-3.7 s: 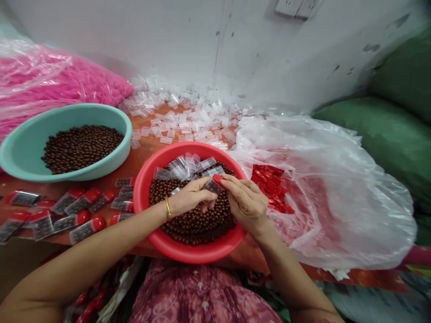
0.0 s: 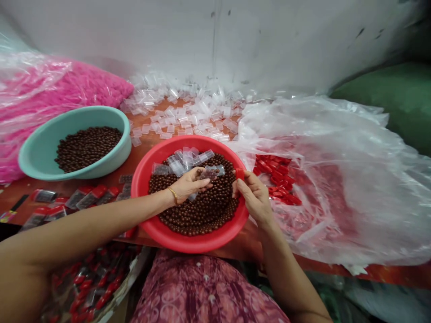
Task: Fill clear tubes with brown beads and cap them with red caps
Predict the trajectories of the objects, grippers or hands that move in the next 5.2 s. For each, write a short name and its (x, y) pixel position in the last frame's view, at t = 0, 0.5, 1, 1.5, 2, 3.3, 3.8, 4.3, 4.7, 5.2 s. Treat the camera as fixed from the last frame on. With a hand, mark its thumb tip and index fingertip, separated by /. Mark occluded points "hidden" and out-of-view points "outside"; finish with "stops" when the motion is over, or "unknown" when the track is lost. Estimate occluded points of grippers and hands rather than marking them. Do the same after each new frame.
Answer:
clear plastic tube: (208, 174) (207, 181) (205, 182) (209, 181) (204, 186) hidden hidden hidden hidden hidden
red cap: (240, 175) (223, 170) (219, 176) (213, 170) (207, 179) hidden hidden hidden hidden hidden
clear plastic tube: (193, 185) (193, 185) (193, 185) (193, 185) (193, 185) (193, 185) (193, 185) (196, 182) (197, 180) (200, 177)
red cap: hidden hidden hidden hidden hidden hidden hidden hidden (270, 171) (261, 176)
left hand: (215, 182)/(210, 175) (216, 193)/(215, 182) (215, 193)/(212, 189) (218, 191)/(212, 186) (208, 193)/(206, 193) unknown
right hand: (237, 179)/(232, 173) (219, 175)/(216, 169) (209, 184)/(212, 180) (217, 171)/(211, 170) (209, 188)/(198, 176) (255, 156)/(248, 153) (267, 168)/(270, 168) (267, 171)/(268, 170) (263, 175)/(260, 175) (247, 172)/(252, 179)

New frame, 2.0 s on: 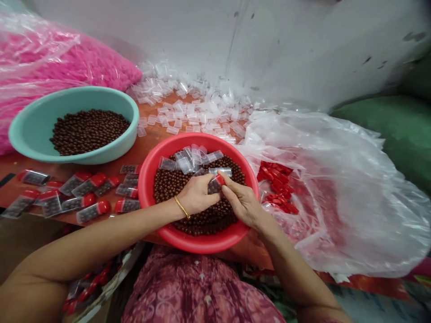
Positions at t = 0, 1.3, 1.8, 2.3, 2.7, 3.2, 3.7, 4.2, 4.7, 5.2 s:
clear plastic tube: (200, 181) (200, 181) (200, 181) (204, 179) (208, 178) (214, 176) (215, 172) (205, 159) (212, 172) (214, 174)
red cap: hidden hidden hidden hidden (280, 179) (278, 183) (230, 175) (212, 197) (226, 156) (231, 162)
right hand: (222, 189)/(211, 175) (270, 162)/(261, 158) (271, 175)/(272, 175) (272, 178)/(272, 177) (273, 182)/(269, 181) (264, 177)/(265, 185) (237, 182)/(231, 175) (220, 195)/(219, 199) (214, 161)/(220, 168) (232, 164)/(227, 174)

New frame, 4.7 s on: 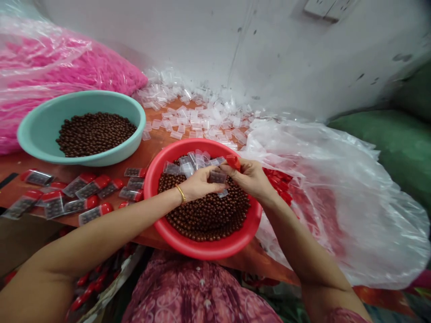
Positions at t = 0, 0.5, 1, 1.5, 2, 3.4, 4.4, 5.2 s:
clear plastic tube: (218, 178) (219, 180) (221, 186) (218, 187) (223, 197) hidden hidden hidden
red cap: (233, 162) (237, 169) (229, 180) (225, 183) (230, 196) hidden hidden hidden
clear plastic tube: hidden hidden hidden hidden hidden (198, 179) hidden (214, 175)
left hand: (231, 190)/(228, 177) (230, 189)/(228, 183) (226, 197)/(230, 188) (226, 196)/(221, 195) (231, 206)/(223, 203) unknown
right hand: (222, 168)/(226, 174) (238, 171)/(232, 180) (235, 177)/(227, 178) (228, 188)/(217, 174) (249, 165)/(222, 166) (279, 182)/(276, 182) (242, 189)/(239, 186) (241, 181)/(235, 177)

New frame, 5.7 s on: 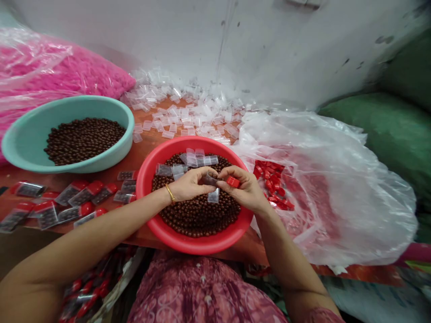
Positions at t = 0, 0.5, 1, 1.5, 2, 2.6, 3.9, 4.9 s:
red cap: (232, 181) (236, 181) (231, 173) (223, 176) (221, 168) (216, 167) (210, 172) (205, 192)
left hand: (217, 191)/(218, 179) (217, 190)/(218, 182) (216, 189)/(219, 181) (215, 194)/(218, 189) (217, 179)/(216, 172) (217, 183)/(212, 179) (225, 186)/(212, 181) (207, 197)/(205, 195)
right hand: (217, 182)/(219, 180) (217, 185)/(230, 182) (217, 176)/(217, 175) (223, 180)/(219, 181) (222, 174)/(220, 170) (224, 170)/(216, 161) (220, 186)/(209, 165) (206, 167)/(195, 151)

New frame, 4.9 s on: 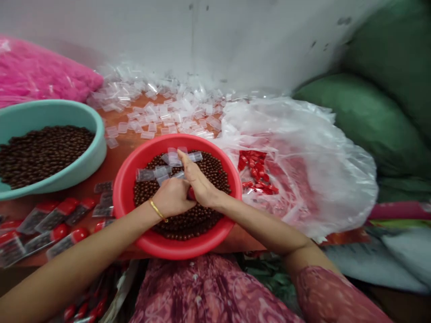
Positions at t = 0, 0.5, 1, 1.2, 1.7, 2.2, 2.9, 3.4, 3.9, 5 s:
clear plastic tube: hidden (179, 179) (179, 179) (185, 177) (189, 174) (194, 170) (203, 189) (202, 178) (195, 181) (132, 205)
red cap: hidden hidden hidden (255, 153) (232, 160) (222, 163) (209, 178) (206, 169) (202, 178) (138, 197)
right hand: (187, 168)/(175, 152) (251, 167)/(255, 168) unknown

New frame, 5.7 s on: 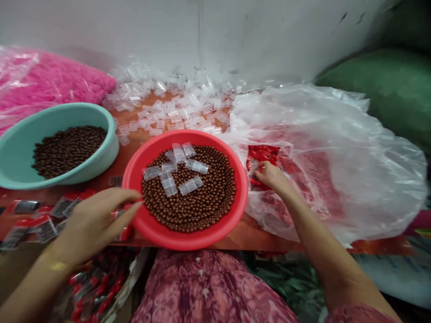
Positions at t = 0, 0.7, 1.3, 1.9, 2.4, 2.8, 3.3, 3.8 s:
clear plastic tube: (191, 186) (196, 183) (164, 184) (198, 185) (200, 184) (208, 180) (204, 174) (201, 177)
red cap: hidden hidden hidden hidden hidden hidden (268, 158) (227, 158)
left hand: (137, 205)/(140, 200) (198, 188)/(192, 188) (170, 187)/(166, 187) (202, 189)/(197, 194) (200, 187)/(198, 189) (208, 186)/(207, 187) (211, 184)/(209, 173) (212, 177)/(207, 176)
right hand: (256, 170)/(259, 166) (197, 176)/(199, 185) (198, 163)/(194, 157) (203, 177)/(200, 184) (259, 164)/(249, 160) (254, 164)/(249, 164) (261, 162)/(262, 157) (227, 162)/(223, 161)

